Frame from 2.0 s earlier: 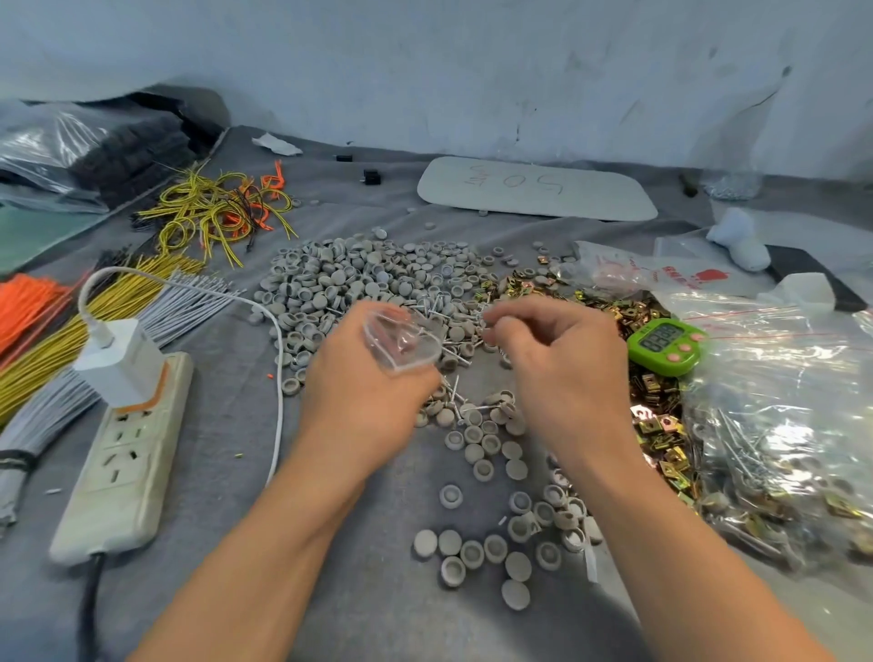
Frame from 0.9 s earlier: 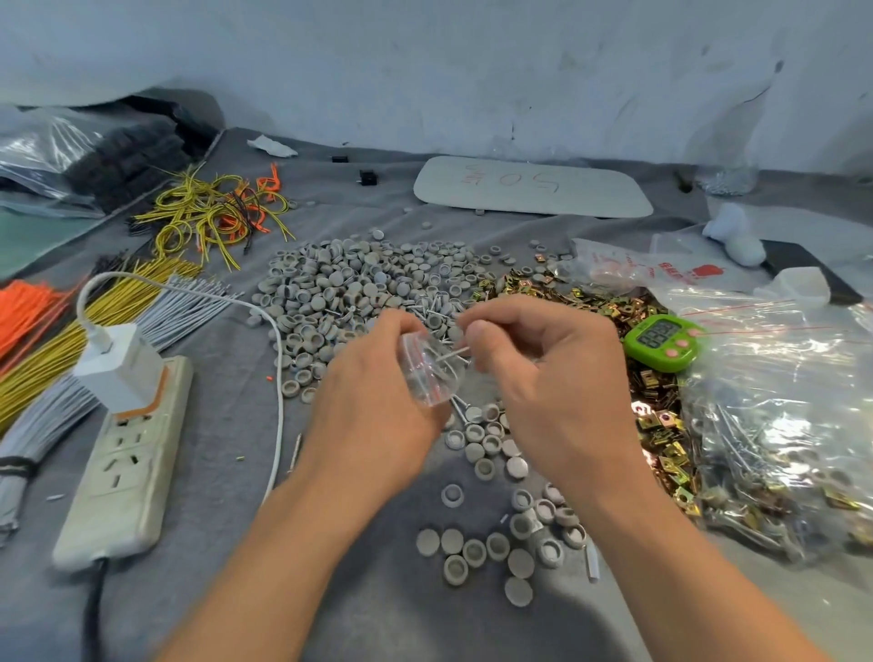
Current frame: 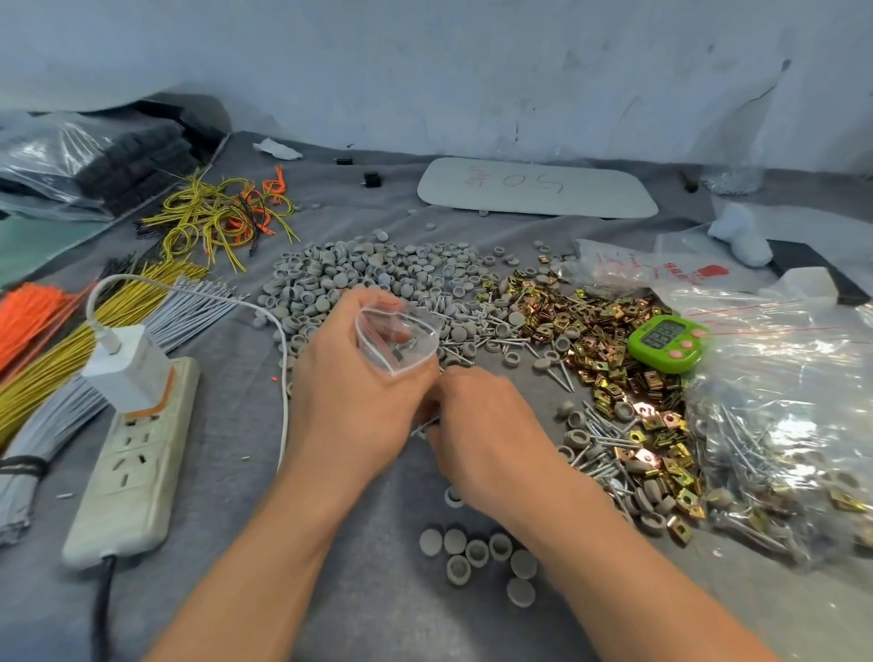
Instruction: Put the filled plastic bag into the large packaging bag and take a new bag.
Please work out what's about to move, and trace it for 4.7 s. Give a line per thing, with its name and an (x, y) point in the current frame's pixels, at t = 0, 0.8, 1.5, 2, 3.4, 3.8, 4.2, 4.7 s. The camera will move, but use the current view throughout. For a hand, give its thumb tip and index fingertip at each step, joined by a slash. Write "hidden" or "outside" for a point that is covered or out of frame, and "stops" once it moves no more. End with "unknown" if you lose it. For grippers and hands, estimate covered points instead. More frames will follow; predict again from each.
small clear zip bag: (397, 340) (437, 370) (402, 336) (395, 342) (501, 369) (479, 395) (470, 380) (447, 385)
silver screw: (426, 426) (469, 319) hidden hidden hidden hidden hidden hidden
left hand: (437, 353)/(407, 310) (454, 392)/(443, 352) (441, 347)/(417, 313) (431, 359)/(409, 318) (497, 471)/(457, 298) (506, 476)/(504, 311) (482, 418)/(486, 342) (474, 417)/(480, 360)
right hand: (444, 445)/(425, 429) (462, 332)/(465, 321) (451, 438)/(406, 422) (461, 435)/(438, 426) (486, 349)/(467, 366) (449, 358)/(453, 393) (453, 357)/(491, 391) (437, 385)/(441, 423)

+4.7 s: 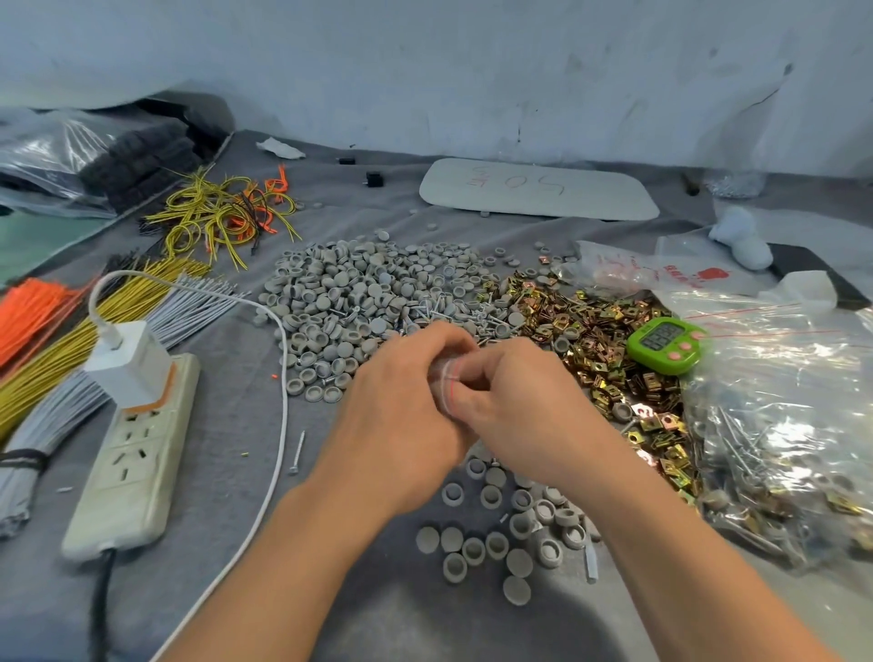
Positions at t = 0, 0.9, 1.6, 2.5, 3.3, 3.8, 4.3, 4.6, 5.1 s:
small clear zip bag: (445, 385) (417, 362) (426, 368) (400, 341) (438, 377) (417, 352) (442, 364) (456, 379) (453, 378)
left hand: (471, 418)/(478, 360) (451, 398)/(435, 344) (450, 417)/(431, 335) (436, 380)/(412, 323) (454, 421)/(445, 352) (451, 395)/(429, 330) (465, 408)/(446, 337) (478, 416)/(462, 354) (480, 418)/(467, 357)
right hand: (435, 385)/(438, 423) (483, 390)/(468, 394) (480, 425)/(465, 420) (482, 383)/(470, 392) (454, 360)/(450, 351) (519, 380)/(506, 384) (494, 407)/(513, 418) (515, 359)/(507, 367) (461, 375)/(454, 382)

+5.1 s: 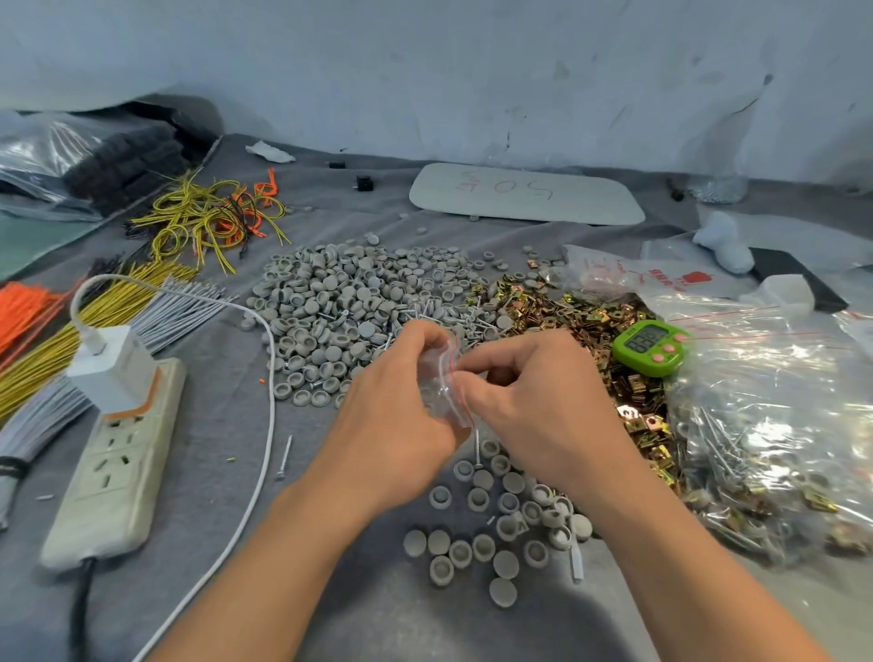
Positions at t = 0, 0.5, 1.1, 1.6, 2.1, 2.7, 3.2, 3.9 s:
small clear zip bag: (443, 379) (424, 351) (456, 373) (442, 364) (458, 370) (472, 377) stops
left hand: (471, 419)/(457, 358) (453, 380)/(438, 335) (485, 408)/(463, 348) (473, 405)/(455, 347) (474, 409)/(463, 351) (494, 423)/(480, 353) (484, 417)/(475, 347) (490, 409)/(478, 342)
right hand: (452, 376)/(444, 384) (507, 427)/(493, 434) (491, 353)/(493, 346) (528, 371)/(520, 376) (513, 451)/(521, 452) (503, 343)/(490, 347) (510, 434)/(539, 434) (548, 337)/(533, 336)

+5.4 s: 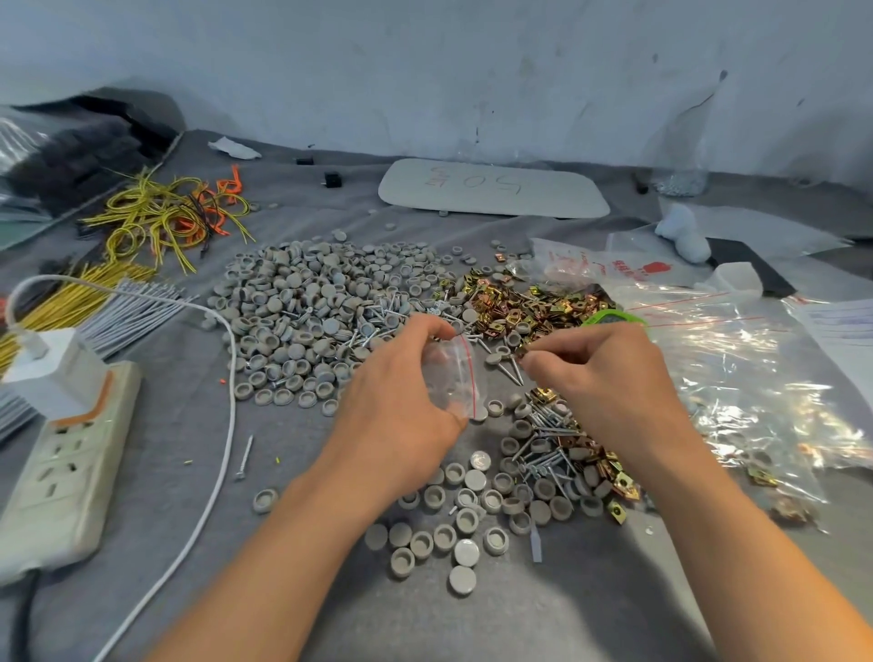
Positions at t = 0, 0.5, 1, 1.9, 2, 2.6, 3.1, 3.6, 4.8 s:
small clear zip bag: (453, 378) (458, 374) (477, 402) (478, 410) (479, 408) (478, 404) (470, 409) (480, 400) (454, 407)
brass clip nut: (522, 355) (504, 360) (483, 355) hidden hidden (494, 358) (501, 371) (484, 349) (472, 377)
left hand: (463, 412)/(458, 335) (509, 379)/(508, 323) (482, 366)/(493, 337) (499, 367)/(509, 342) (497, 364)/(506, 346) (493, 356)/(498, 349) (499, 373)/(500, 371) (473, 353)/(488, 360) (465, 354)/(460, 395)
right hand: (521, 355)/(517, 362) (503, 362)/(506, 363) (485, 350)/(487, 362) (490, 357)/(485, 374) (491, 354)/(492, 372) (500, 368)/(492, 358) (501, 384)/(499, 369) (492, 351)/(490, 342) (465, 396)/(462, 373)

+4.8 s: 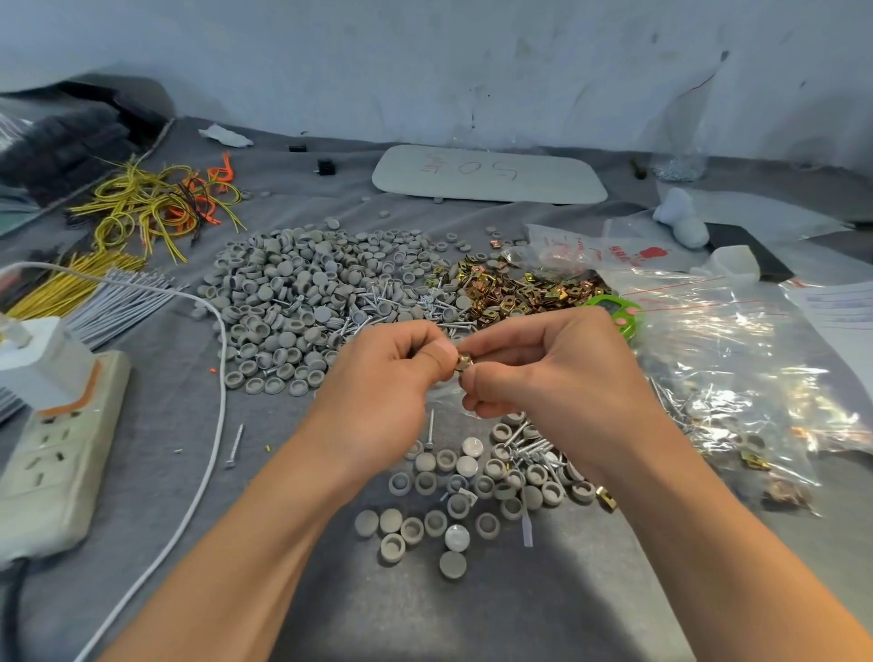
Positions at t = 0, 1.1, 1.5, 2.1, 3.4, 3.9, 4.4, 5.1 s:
small clear zip bag: (445, 393) (455, 386) (437, 357) (422, 348) (424, 351) (424, 355) (438, 366) (424, 358)
left hand: (456, 340)/(452, 382) (458, 427)/(459, 298) (474, 394)/(467, 322) (470, 382)/(448, 319) (430, 366)/(421, 295) (445, 381)/(424, 329) (452, 409)/(435, 304) (445, 398)/(440, 298)
right hand: (457, 383)/(453, 359) (492, 382)/(493, 380) (460, 346)/(442, 333) (439, 332)/(429, 319) (541, 373)/(531, 372) (558, 361)/(532, 347) (500, 343)/(478, 342) (421, 371)/(417, 352)

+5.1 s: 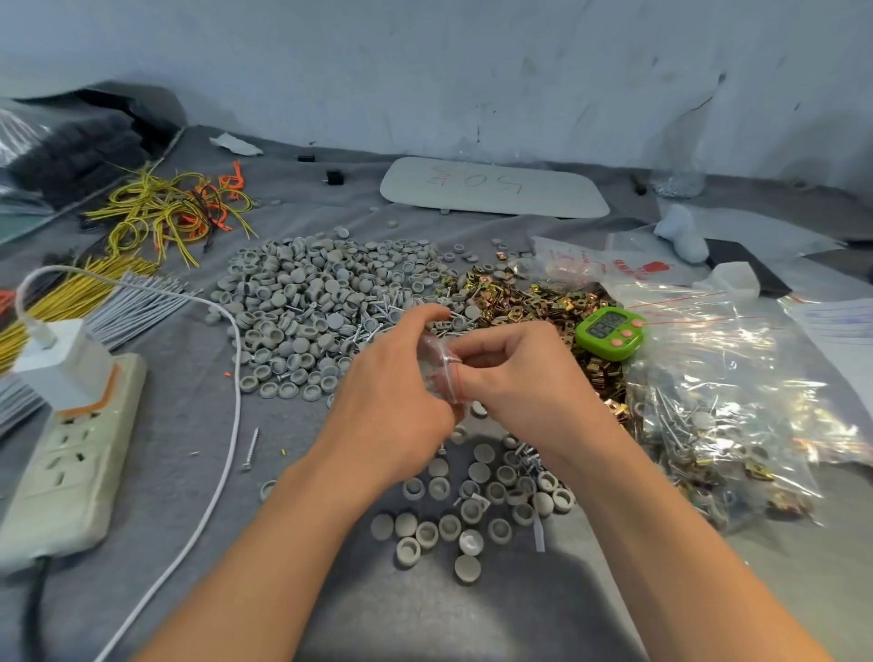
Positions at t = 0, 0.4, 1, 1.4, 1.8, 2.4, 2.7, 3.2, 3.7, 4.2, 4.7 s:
small clear zip bag: (438, 366) (436, 360) (418, 354) (428, 360) (432, 362) (485, 380) (482, 398) (487, 406) (493, 414) (491, 421) (490, 429)
brass clip nut: hidden hidden hidden (532, 357) (515, 363) (513, 352) (515, 355) (519, 362) (523, 369) (515, 432) (514, 388)
left hand: (457, 406)/(454, 308) (460, 407)/(456, 309) (451, 389)/(432, 324) (454, 390)/(440, 331) (452, 394)/(444, 331) (512, 377)/(514, 335) (524, 397)/(545, 376) (520, 375)/(537, 362) (506, 368)/(529, 350) (507, 446)/(525, 414) (504, 393)/(517, 371)
right hand: (435, 379)/(431, 360) (423, 368)/(421, 352) (543, 398)/(504, 390) (542, 360)/(524, 343) (510, 360)/(502, 369) (514, 365)/(514, 358) (523, 380)/(521, 410) (522, 370)/(508, 394) (516, 387)/(513, 373) (514, 460)/(498, 443) (510, 418)/(507, 402)

